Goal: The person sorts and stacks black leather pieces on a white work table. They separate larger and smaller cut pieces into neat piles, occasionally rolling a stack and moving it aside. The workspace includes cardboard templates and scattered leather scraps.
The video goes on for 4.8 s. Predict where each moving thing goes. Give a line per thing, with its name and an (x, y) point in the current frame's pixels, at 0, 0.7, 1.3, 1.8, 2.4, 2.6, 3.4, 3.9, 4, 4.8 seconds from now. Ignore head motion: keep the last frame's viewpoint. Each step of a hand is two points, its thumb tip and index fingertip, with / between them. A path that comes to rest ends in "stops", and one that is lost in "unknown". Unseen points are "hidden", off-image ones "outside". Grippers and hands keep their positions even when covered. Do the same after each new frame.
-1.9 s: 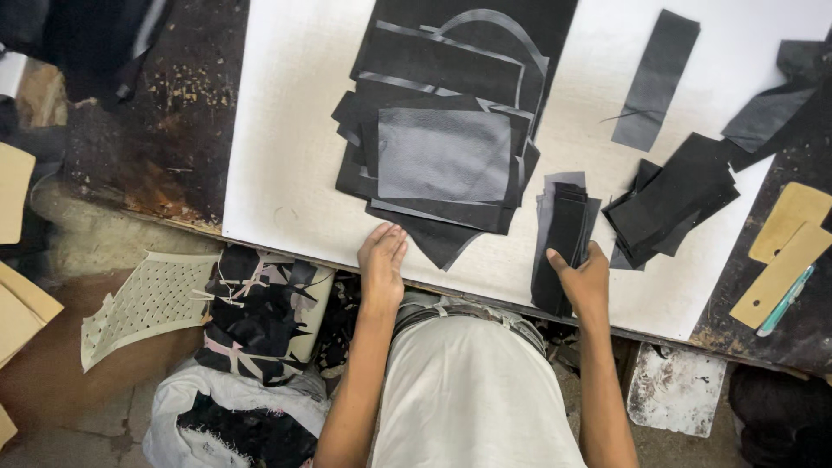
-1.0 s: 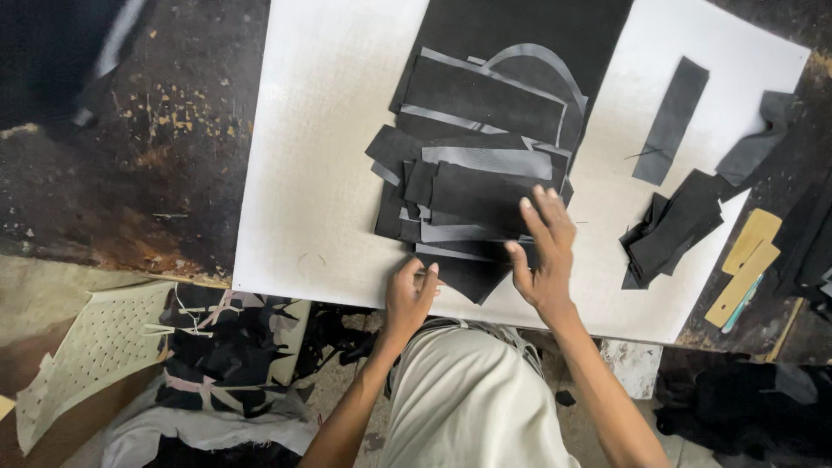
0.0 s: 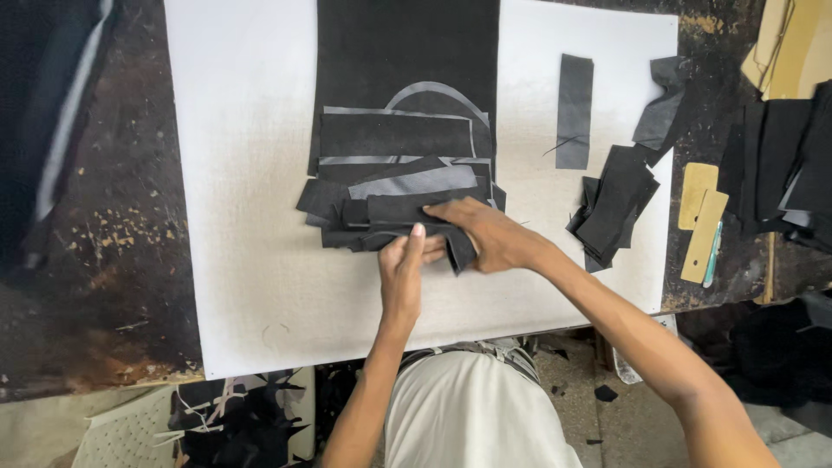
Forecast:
large black leather sheet bundled with cut pieces: (406, 162) (412, 178) (411, 145) (405, 106) (417, 209) (421, 286) (417, 199) (406, 296) (383, 319) (83, 267)
left hand: (415, 230)/(438, 239) (431, 206)/(426, 170) (413, 151)/(414, 107) (416, 99)/(419, 60) (418, 254)/(418, 204) (427, 325)/(423, 278) (439, 212)/(426, 205) (427, 309)/(387, 276) (402, 338)/(358, 301) (143, 430)/(111, 418)
right hand: (465, 272)/(430, 206) (443, 222)/(449, 166) (456, 180)/(442, 112) (455, 146)/(426, 79) (442, 256)/(441, 204) (446, 322)/(435, 266) (449, 240)/(432, 175) (427, 338)/(405, 248) (406, 364)/(382, 264) (76, 321)/(118, 214)

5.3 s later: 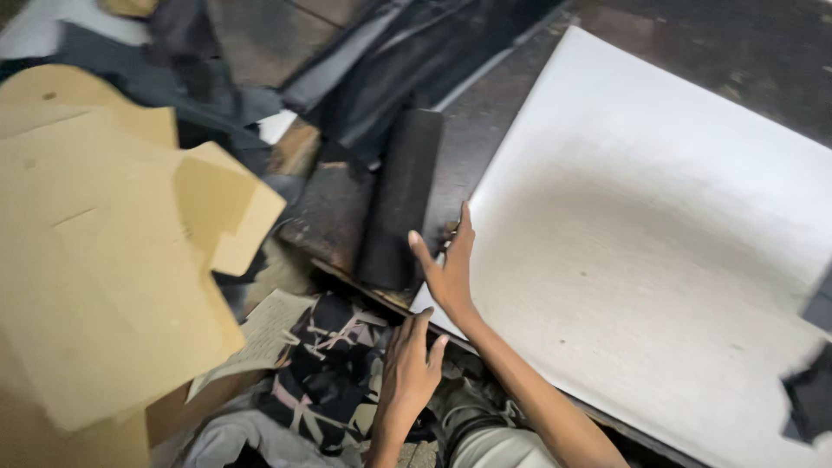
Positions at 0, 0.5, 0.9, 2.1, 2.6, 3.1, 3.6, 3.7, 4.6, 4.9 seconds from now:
pile of large black leather panels: hidden outside outside outside outside outside outside (828, 249) (682, 246) (682, 246)
bunch of medium black leather pieces: hidden hidden hidden outside outside outside outside (745, 291) (630, 267) (630, 282)
left hand: (442, 340)/(427, 313) outside outside outside outside outside (752, 384)/(742, 362) (672, 360)/(662, 339) (603, 338)/(596, 324) (611, 322)/(602, 310)
right hand: (411, 236)/(468, 201) (734, 458)/(750, 445) outside outside outside outside outside outside (638, 301)/(650, 269) (657, 270)/(655, 262)

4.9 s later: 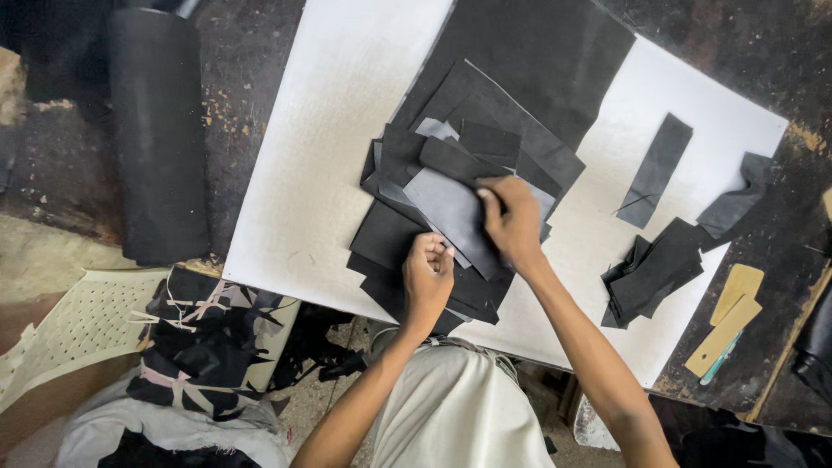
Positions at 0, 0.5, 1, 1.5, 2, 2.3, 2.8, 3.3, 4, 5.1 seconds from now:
bunch of medium black leather pieces: (458, 208) (467, 201) (464, 207) (490, 204) (478, 201) (469, 195) (455, 192) (631, 254) (635, 310) (581, 305)
left hand: (453, 250)/(445, 239) (449, 246)/(452, 239) (460, 233)/(453, 251) (464, 209)/(459, 191) (431, 193)/(421, 167) (390, 190)/(372, 173) (444, 152)/(431, 131) (430, 195)/(425, 175) (471, 197)/(440, 179) (536, 330)/(552, 310)
right hand: (484, 190)/(482, 182) (457, 255)/(457, 220) (516, 222)/(509, 203) (554, 215)/(551, 203) (455, 225)/(468, 192) (448, 222)/(465, 184) (441, 225)/(471, 179) (672, 249)/(657, 229) (659, 312)/(660, 290) (596, 320)/(585, 296)

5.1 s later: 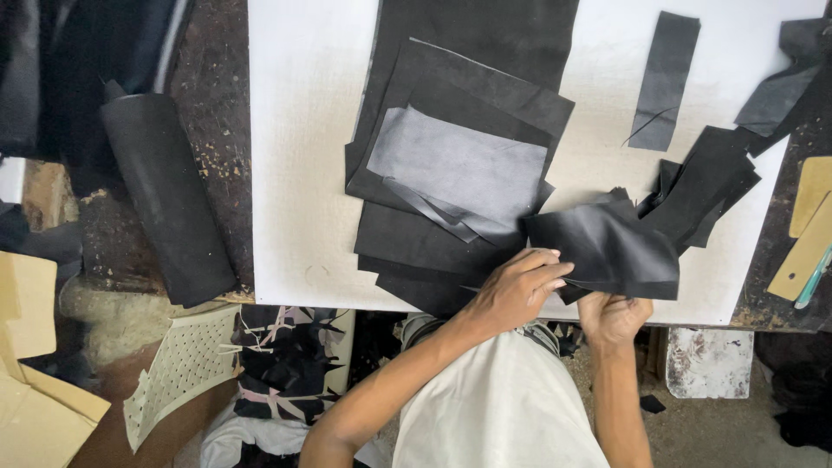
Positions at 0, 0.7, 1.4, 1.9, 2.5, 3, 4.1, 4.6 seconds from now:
bunch of medium black leather pieces: (605, 250) (624, 243) (662, 263) (670, 282) (654, 276) (655, 277) (663, 280) (660, 284)
left hand: (561, 288)/(572, 262) (447, 215)/(432, 195) (467, 234)/(483, 204) (462, 194)/(454, 184) (468, 230)/(488, 219) (470, 223)/(480, 215) (474, 230)/(486, 201) (437, 163)/(428, 163)
right hand: (632, 261)/(614, 239) (627, 256)/(646, 232) (675, 270)/(686, 250) (682, 289)/(696, 271) (662, 283)/(677, 264) (662, 284)/(679, 265) (668, 289)/(691, 271) (666, 291)/(684, 272)

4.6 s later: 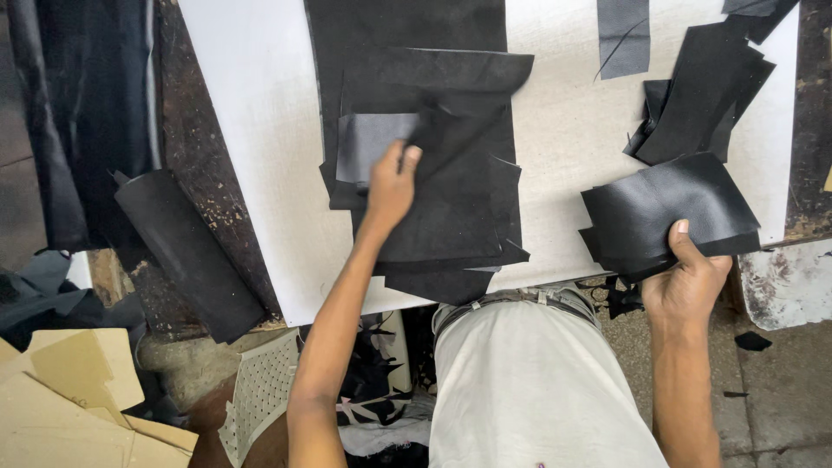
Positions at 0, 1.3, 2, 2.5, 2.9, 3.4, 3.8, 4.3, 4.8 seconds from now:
pile of large black leather panels: (426, 153) (424, 165) (424, 165) (422, 168) (409, 166) (414, 171) (429, 167) (423, 158) (423, 158)
bunch of medium black leather pieces: (670, 214) (665, 216) (663, 215) (660, 213) (661, 216) (667, 212) (682, 215) (692, 212) (669, 233)
left hand: (415, 153)/(410, 154) (447, 245)/(468, 199) (454, 260)/(467, 211) (407, 211)/(407, 192) (325, 188)/(332, 169) (342, 190)/(340, 174) (422, 251)/(436, 225) (465, 282)/(471, 236) (443, 282)/(460, 257)
right hand: (678, 220)/(695, 195) (671, 218)/(690, 195) (671, 219)/(683, 195) (669, 219)/(684, 193) (670, 217)/(686, 194) (673, 215)/(689, 189) (694, 223)/(709, 197) (713, 232)/(718, 202) (709, 235)/(698, 215)

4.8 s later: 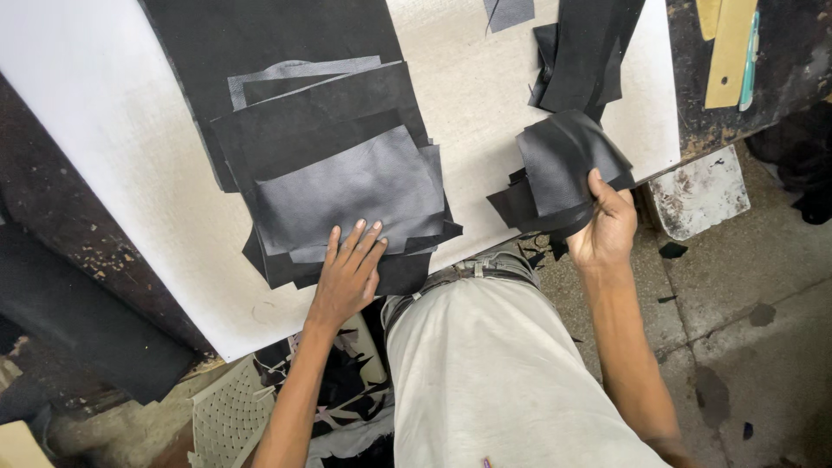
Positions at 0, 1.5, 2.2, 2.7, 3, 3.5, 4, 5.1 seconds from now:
bunch of medium black leather pieces: (566, 175) (603, 131) (567, 158) (338, 205) stops
small rectangular leather piece: hidden hidden hidden hidden hidden (553, 39) (499, 157) (485, 166)
small rectangular leather piece: hidden hidden hidden hidden hidden hidden (554, 70) (498, 152)
left hand: (373, 268)/(384, 239) (402, 266)/(399, 234) (387, 277)/(376, 248) (409, 298)/(411, 282) (448, 272)/(453, 256) (508, 208)/(504, 192) (505, 196)/(490, 190) (498, 194)/(485, 192)
right hand: (599, 170)/(587, 153) (618, 164)/(645, 138) (474, 217)/(482, 183) (419, 200)/(403, 174) (575, 66)/(617, 35) (561, 107)/(529, 69) (551, 91)/(532, 77) (508, 155)/(508, 140)

